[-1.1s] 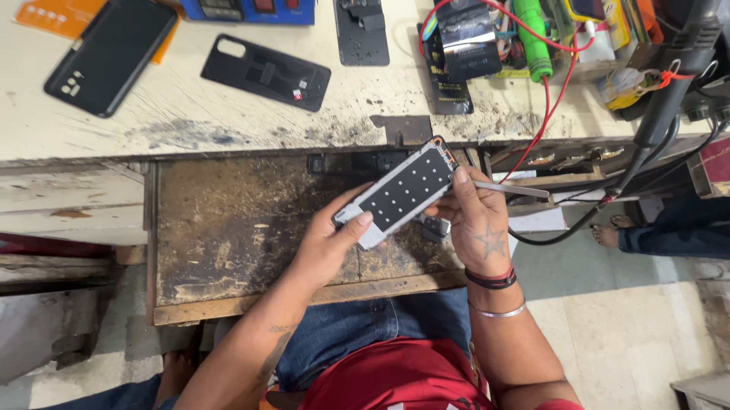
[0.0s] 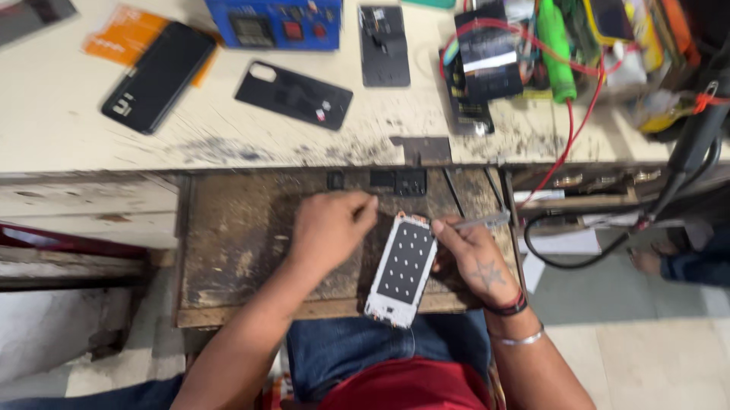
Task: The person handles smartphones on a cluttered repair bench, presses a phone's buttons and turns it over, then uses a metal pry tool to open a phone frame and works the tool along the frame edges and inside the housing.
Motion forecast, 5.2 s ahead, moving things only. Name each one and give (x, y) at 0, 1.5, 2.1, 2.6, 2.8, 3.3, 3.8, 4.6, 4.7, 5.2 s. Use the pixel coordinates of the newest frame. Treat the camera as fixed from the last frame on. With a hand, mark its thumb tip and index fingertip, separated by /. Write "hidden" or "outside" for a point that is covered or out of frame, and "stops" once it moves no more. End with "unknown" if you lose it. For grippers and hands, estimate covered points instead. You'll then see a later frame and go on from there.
silver phone frame with dotted black panel: (404, 268) (386, 266) (384, 268) (383, 271) (383, 270) (383, 272) stops
metal tweezers-style pry tool: (477, 222) (514, 238) (473, 246) (472, 255) (475, 248) (453, 239) (437, 237) (433, 240) (433, 239) (446, 246)
left hand: (378, 206)/(372, 203) (402, 234)/(397, 239) (401, 236)/(399, 238) (403, 239)/(401, 240) (403, 238)/(400, 241) (403, 243)/(398, 241) (404, 243)/(400, 240) (401, 246)/(397, 244) (402, 247)/(394, 246) (402, 248)/(392, 251)
right hand: (436, 224)/(427, 239) (475, 224)/(470, 211) (442, 231)/(442, 218) (438, 237)/(441, 216) (438, 236)/(438, 221) (418, 235)/(423, 229) (408, 232)/(410, 229) (404, 234)/(406, 231) (404, 231)/(407, 229) (408, 226)/(410, 225)

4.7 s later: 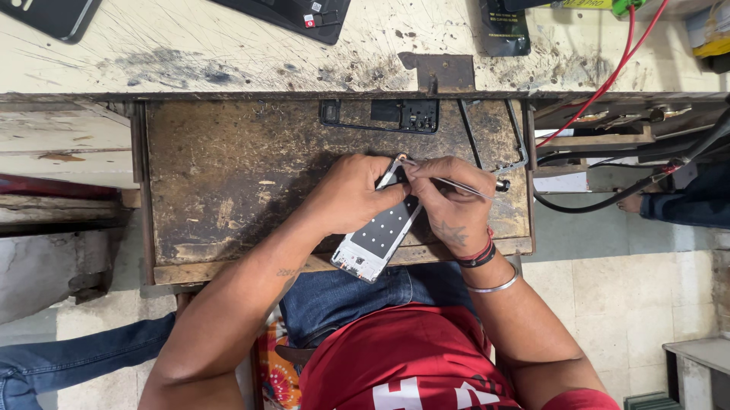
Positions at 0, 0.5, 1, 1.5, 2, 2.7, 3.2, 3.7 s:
silver phone frame with dotted black panel: (380, 221) (383, 222) (384, 219) (381, 218) (379, 224) (386, 221) (174, 29) outside
metal tweezers-style pry tool: (447, 182) (463, 191) (463, 191) (459, 191) (451, 195) (491, 195) (422, 193) (412, 211)
left hand: (408, 190)/(398, 189) (408, 191)/(395, 194) (407, 187)/(400, 192) (403, 187)/(387, 192) (395, 198)/(387, 197) (407, 193)/(402, 190) (204, 38)/(168, 42) outside
right hand: (412, 172)/(415, 170) (417, 167)/(419, 165) (420, 166)/(423, 164) (421, 170)/(421, 167) (410, 176)/(410, 177) (434, 181)/(437, 175) (437, 212)/(463, 217) (576, 168)/(576, 148)

